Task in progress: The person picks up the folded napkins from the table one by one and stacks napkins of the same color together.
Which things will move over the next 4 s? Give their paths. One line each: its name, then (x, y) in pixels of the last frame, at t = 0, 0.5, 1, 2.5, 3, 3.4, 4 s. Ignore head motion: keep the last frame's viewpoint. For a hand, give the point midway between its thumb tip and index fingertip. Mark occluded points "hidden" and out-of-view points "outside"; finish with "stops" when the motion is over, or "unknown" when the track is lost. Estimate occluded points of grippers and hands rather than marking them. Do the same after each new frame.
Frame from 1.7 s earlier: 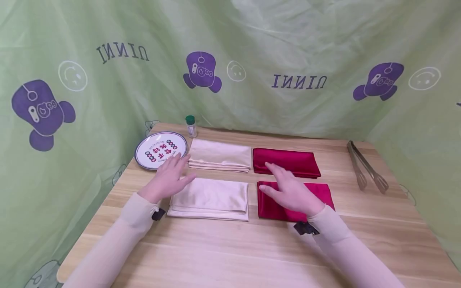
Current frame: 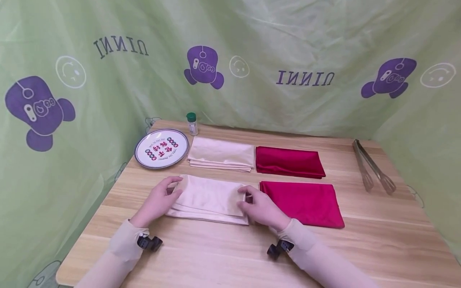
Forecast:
pale pink folded satin napkin: (210, 198) (212, 198) (211, 197) (220, 148) stops
left hand: (181, 186) (182, 187) (180, 185) (194, 139) (222, 160) (258, 190) (272, 199)
right hand: (238, 199) (241, 197) (242, 196) (249, 146) (275, 155) (320, 175) (328, 200)

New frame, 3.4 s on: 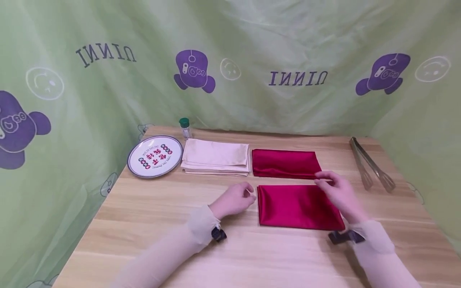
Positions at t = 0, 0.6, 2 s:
red folded satin napkin: (299, 206) (298, 207) (293, 163)
left hand: (255, 195) (269, 204) (265, 156)
right hand: (317, 177) (326, 202) (327, 154)

